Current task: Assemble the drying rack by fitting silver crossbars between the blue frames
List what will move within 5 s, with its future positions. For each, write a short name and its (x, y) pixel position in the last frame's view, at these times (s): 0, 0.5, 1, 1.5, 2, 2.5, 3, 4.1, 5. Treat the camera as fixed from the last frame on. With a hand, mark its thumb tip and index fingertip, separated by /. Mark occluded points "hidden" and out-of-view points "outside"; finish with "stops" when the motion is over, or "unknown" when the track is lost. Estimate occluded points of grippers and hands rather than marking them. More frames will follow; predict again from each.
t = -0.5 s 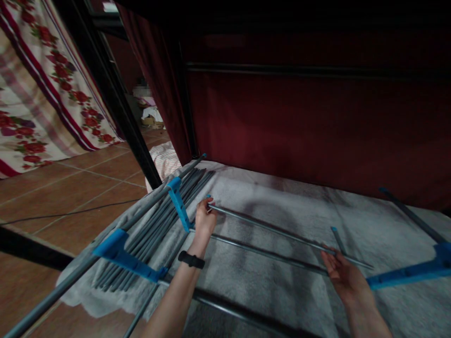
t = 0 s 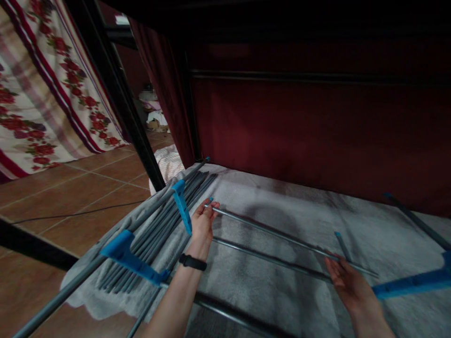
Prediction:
silver metal crossbar: (271, 230) (269, 228) (257, 223) (246, 219) (234, 214) (239, 207) (257, 202) (267, 208) (266, 218)
left hand: (212, 205)/(210, 201) (216, 205)/(215, 204) (223, 208)/(223, 209) (230, 209)/(229, 207) (235, 212)/(235, 209) (248, 217)/(247, 215) (271, 235)/(266, 223) (266, 228)/(261, 221) (248, 220)/(246, 231)
right hand: (338, 260)/(338, 257) (334, 257)/(334, 257) (342, 262)/(342, 259) (335, 262)/(340, 261) (304, 270)/(302, 275) (268, 313)/(263, 303) (264, 291)/(264, 285) (279, 277)/(271, 272) (315, 250)/(309, 245)

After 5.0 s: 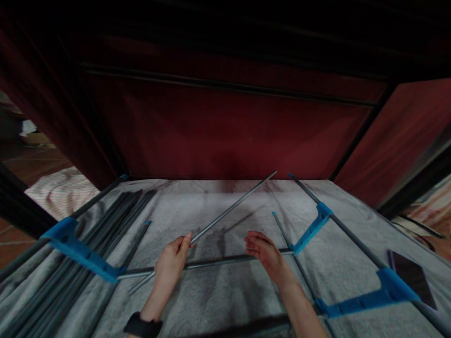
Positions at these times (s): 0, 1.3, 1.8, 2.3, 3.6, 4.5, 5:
silver metal crossbar: (211, 225) (213, 241) (210, 242) (209, 241) (212, 242) (219, 244) (219, 244)
left hand: (190, 235)/(191, 248) (184, 240)/(180, 246) (193, 248)/(193, 246) (188, 245)/(190, 241) (181, 248)/(191, 243) (177, 257)/(188, 253) (179, 256)/(191, 248)
right hand: (253, 239)/(250, 236) (268, 230)/(271, 230) (269, 229)/(272, 233) (277, 228)/(281, 233) (277, 233)/(276, 233) (273, 236)/(273, 237) (271, 236)/(272, 235)

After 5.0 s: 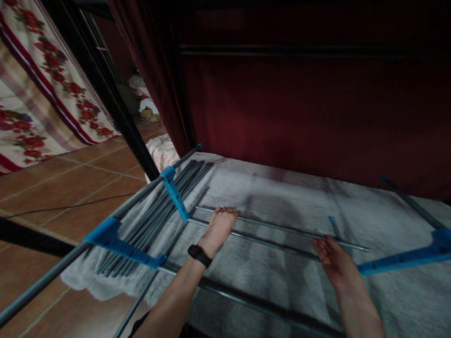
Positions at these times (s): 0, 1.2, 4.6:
left hand: (230, 220)/(239, 217) (251, 225)/(256, 223) (258, 230)/(261, 228)
right hand: (325, 238)/(327, 238) (320, 233)/(325, 240) (350, 250)/(351, 247)

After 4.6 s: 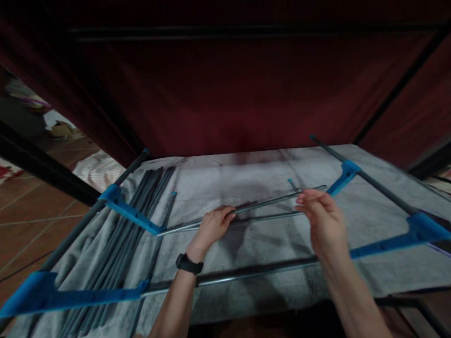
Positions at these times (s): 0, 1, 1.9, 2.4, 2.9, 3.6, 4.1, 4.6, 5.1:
silver metal crossbar: (238, 210) (227, 220) (235, 221) (224, 227) (235, 230) (249, 221) (251, 218) (243, 216) (224, 214)
left hand: (232, 215)/(235, 212) (225, 224)/(225, 223) (222, 226)/(225, 226) (211, 233)/(217, 231) (213, 230)/(221, 228) (186, 229)/(183, 207) (187, 216)/(180, 212) (196, 213)/(194, 212) (195, 211)/(190, 215)
right hand: (300, 200)/(300, 198) (287, 197)/(290, 204) (302, 209)/(305, 208) (298, 218)/(300, 214) unknown

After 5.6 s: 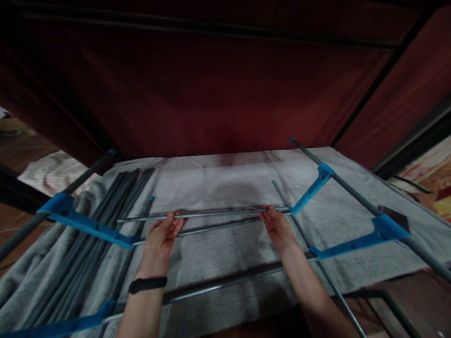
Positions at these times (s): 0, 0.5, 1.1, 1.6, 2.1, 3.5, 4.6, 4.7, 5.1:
left hand: (173, 218)/(167, 219) (175, 218)/(175, 215) (174, 219)/(174, 215) (159, 222)/(157, 223) (152, 228)/(151, 227) (161, 224)/(160, 226) (166, 218)/(166, 217) (168, 218)/(169, 216) (172, 218)/(172, 216)
right hand: (269, 207)/(272, 210) (270, 207)/(272, 205) (272, 205)/(273, 204) (277, 206)/(276, 203) (276, 206)/(276, 203) (272, 206)/(272, 204) (276, 202)/(278, 202) stops

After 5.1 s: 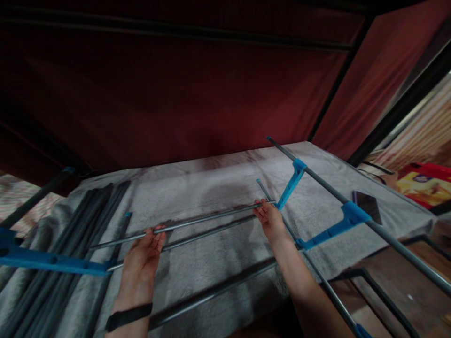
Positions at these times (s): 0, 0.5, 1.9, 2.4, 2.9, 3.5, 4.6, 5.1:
silver metal crossbar: (204, 219) (205, 219) (205, 221) (212, 231) (214, 231) (209, 234) (202, 235) (202, 235)
left hand: (153, 234)/(152, 232) (149, 235)/(150, 231) (143, 235)/(149, 233) (125, 242)/(125, 239) (126, 240)/(126, 241) (116, 246)/(119, 253) (109, 255)/(113, 255) (112, 254)/(113, 256)
right hand: (262, 203)/(264, 203) (263, 200)/(265, 204) (259, 207)/(261, 206) (277, 216)/(278, 213) (285, 214)/(285, 214) (281, 213)/(283, 213) (273, 218)/(271, 212) (272, 217)/(272, 212)

